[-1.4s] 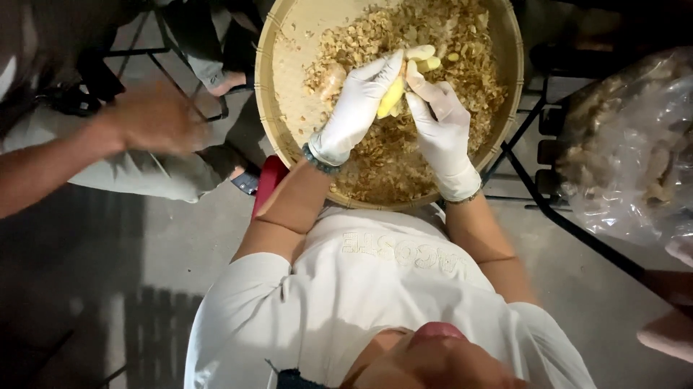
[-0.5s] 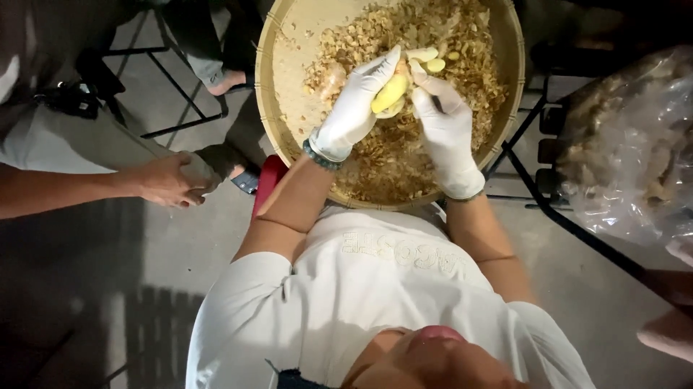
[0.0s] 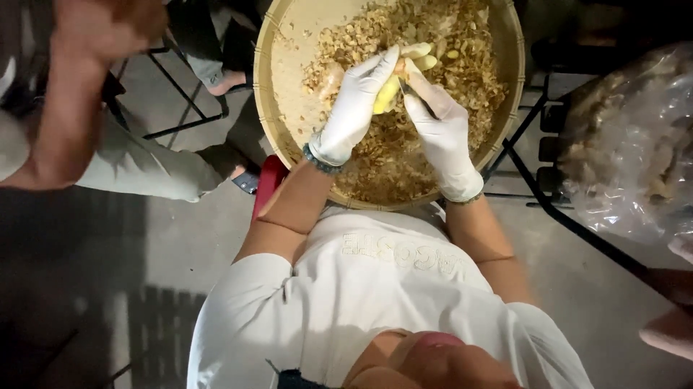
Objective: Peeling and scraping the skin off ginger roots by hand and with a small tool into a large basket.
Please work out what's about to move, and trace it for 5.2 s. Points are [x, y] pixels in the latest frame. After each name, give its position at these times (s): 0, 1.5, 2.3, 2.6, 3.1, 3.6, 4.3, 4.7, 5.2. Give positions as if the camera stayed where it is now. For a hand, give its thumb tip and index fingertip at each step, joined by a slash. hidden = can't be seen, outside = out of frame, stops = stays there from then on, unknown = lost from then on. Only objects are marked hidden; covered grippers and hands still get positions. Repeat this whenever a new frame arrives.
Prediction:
partly peeled ginger root: [389, 91] [394, 74] [386, 84] [390, 88] [387, 86] [389, 89] [388, 88] [388, 93] [397, 86]
small peeling knife: [409, 91] [435, 72] [408, 95] [411, 94] [415, 90] [406, 88] [412, 97] [413, 95] [421, 86]
left hand: [398, 52]/[423, 47] [394, 44]/[404, 37] [387, 43]/[413, 40] [392, 47]/[410, 52] [388, 45]/[403, 39] [392, 48]/[414, 52] [390, 47]/[405, 42] [394, 48]/[424, 58] [396, 50]/[414, 31]
right hand: [404, 100]/[410, 72] [432, 71]/[429, 49] [401, 101]/[411, 63] [403, 100]/[416, 70] [413, 95]/[422, 58] [408, 95]/[413, 73] [400, 97]/[409, 57] [401, 96]/[407, 74] [415, 84]/[413, 60]

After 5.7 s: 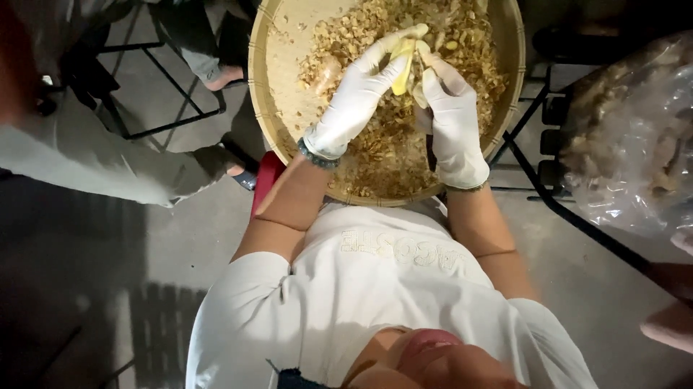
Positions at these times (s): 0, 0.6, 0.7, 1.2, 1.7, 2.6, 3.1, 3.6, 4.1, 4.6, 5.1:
partly peeled ginger root: [403, 68] [400, 71] [400, 72] [406, 69] [403, 71] [409, 68] [400, 73] [394, 93] [393, 100] [393, 96] [391, 109]
small peeling knife: [426, 97] [425, 87] [425, 87] [431, 106] [452, 57] [443, 113] [428, 90] [426, 112] [429, 111] [440, 103] [425, 122]
left hand: [408, 55]/[422, 32] [402, 59]/[411, 26] [401, 57]/[414, 30] [410, 61]/[424, 33] [405, 64]/[423, 44] [412, 82]/[424, 37] [408, 85]/[413, 50] [400, 97]/[411, 76] [400, 108]/[409, 78] [402, 107]/[399, 79] [398, 119]/[397, 91]
right hand: [425, 70]/[418, 44] [409, 82]/[419, 47] [408, 82]/[417, 49] [428, 68]/[420, 70] [449, 66]/[463, 35] [448, 69]/[448, 41] [420, 100]/[427, 59] [413, 121]/[417, 85] [415, 114]/[423, 103] [434, 117]/[427, 58] [416, 129]/[418, 109]

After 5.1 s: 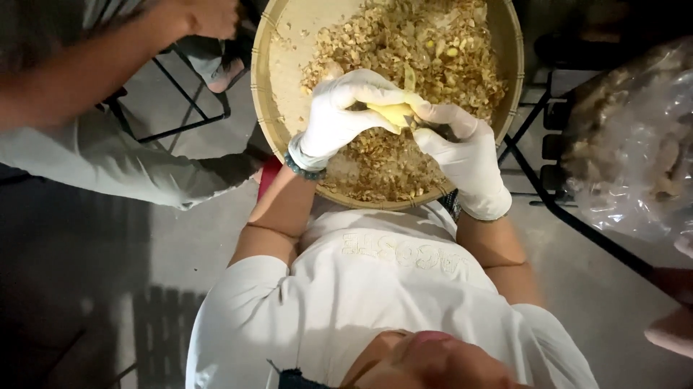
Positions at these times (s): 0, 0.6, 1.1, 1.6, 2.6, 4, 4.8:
partly peeled ginger root: [393, 112] [402, 112] [404, 101] [404, 99] [402, 83] [397, 85] [388, 82]
small peeling knife: [427, 125] [429, 111] [438, 106] [453, 102] [436, 96] [424, 96] [423, 99]
left hand: [400, 123]/[398, 95] [410, 118]/[410, 94] [397, 87]/[414, 93] [399, 83]/[408, 82] [391, 70]/[402, 65] [391, 73]/[400, 62] [385, 56]/[385, 49]
right hand: [418, 132]/[420, 113] [418, 116]/[430, 108] [420, 111]/[432, 100] [436, 96]/[433, 74] [419, 94]/[429, 64] [411, 101]/[420, 65] [412, 105]/[410, 68]

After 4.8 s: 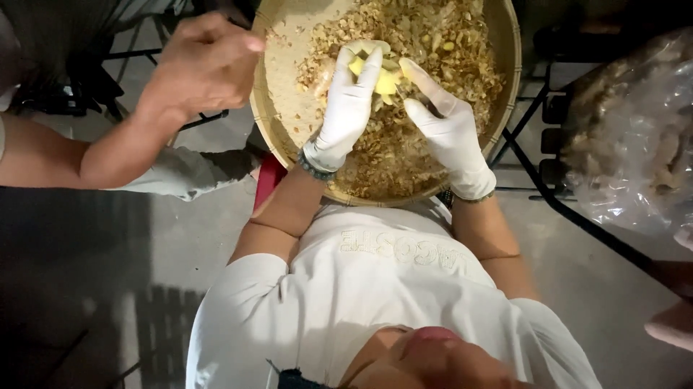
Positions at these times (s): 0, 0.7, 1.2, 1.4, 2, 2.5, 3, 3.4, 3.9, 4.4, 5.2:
partly peeled ginger root: [382, 80] [377, 83] [375, 82] [375, 84] [377, 91] [375, 88] [378, 89] [377, 87] [379, 89] [376, 91] [372, 96]
small peeling knife: [418, 97] [410, 100] [404, 104] [407, 104] [402, 105] [406, 106] [399, 99] [411, 97] [402, 95] [405, 105] [406, 115]
left hand: [379, 54]/[378, 47] [380, 54]/[384, 47] [372, 49]/[377, 38] [373, 50]/[386, 38] [380, 56]/[393, 48] [379, 54]/[397, 45] [379, 57]/[391, 45] [380, 57]/[395, 54] [380, 57]/[395, 47] [368, 54]/[382, 38] [361, 66]/[371, 45]
right hand: [407, 103]/[404, 66] [395, 104]/[404, 74] [398, 109]/[398, 72] [397, 108]/[393, 72] [388, 112]/[397, 81] [400, 115]/[394, 73] [393, 104]/[397, 80] [410, 104]/[405, 73] [404, 94]/[405, 76] [397, 112]/[395, 78] [397, 123]/[398, 88]

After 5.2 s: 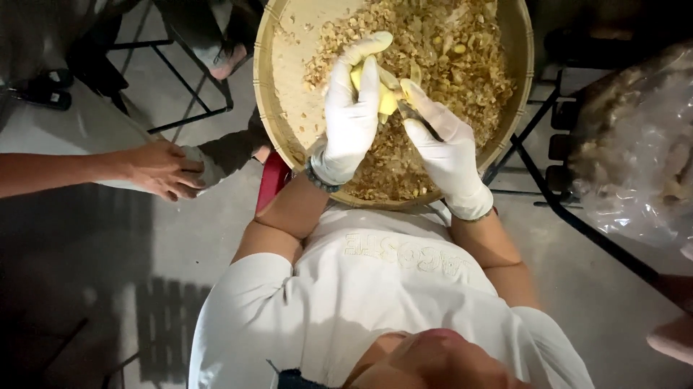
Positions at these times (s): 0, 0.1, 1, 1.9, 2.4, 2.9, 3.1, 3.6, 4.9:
partly peeled ginger root: [382, 95] [384, 95] [401, 87] [388, 88] [397, 93] [405, 98] [397, 93] stops
small peeling knife: [416, 116] [416, 116] [421, 100] [414, 103] [420, 104] [436, 108] [438, 123] [417, 102] [418, 98]
left hand: [372, 63]/[383, 43] [372, 66]/[381, 47] [389, 62]/[421, 55] [366, 51]/[382, 114] [386, 75]/[406, 68] [397, 87]/[412, 88] [379, 75]/[409, 73] [384, 66]/[412, 66] [390, 58]/[427, 77]
right hand: [406, 123]/[408, 87] [407, 122]/[408, 87] [412, 102]/[418, 67] [406, 109]/[411, 66] [406, 107]/[412, 74] [415, 102]/[423, 99] [434, 95]/[442, 50] [408, 112]/[413, 75] [407, 106]/[415, 74]

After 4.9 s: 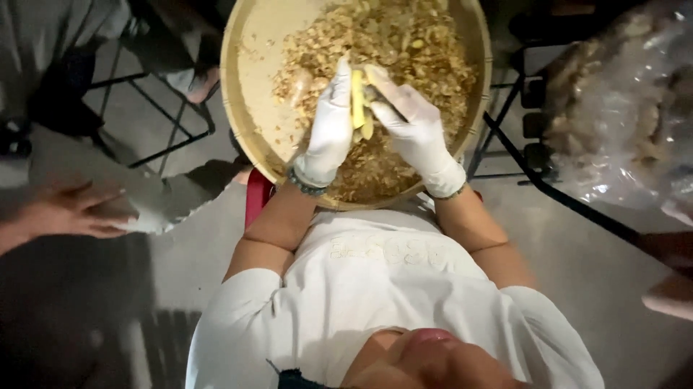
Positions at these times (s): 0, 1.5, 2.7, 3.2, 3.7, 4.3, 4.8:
partly peeled ginger root: [358, 98] [376, 88] [377, 74] [370, 77] [370, 77] [364, 77] [362, 82]
small peeling knife: [380, 99] [399, 92] [401, 87] [398, 84] [398, 85] [387, 97] [384, 97]
left hand: [344, 65]/[384, 78] [371, 70]/[381, 53] [388, 79]/[389, 41] [381, 82]/[374, 54] [379, 84]/[374, 58] [371, 86]/[368, 59] [369, 92]/[364, 63]
right hand: [371, 108]/[373, 76] [393, 89]/[389, 62] [395, 89]/[396, 63] [399, 85]/[401, 60] [395, 83]/[396, 58] [383, 102]/[381, 61] [374, 102]/[373, 62]

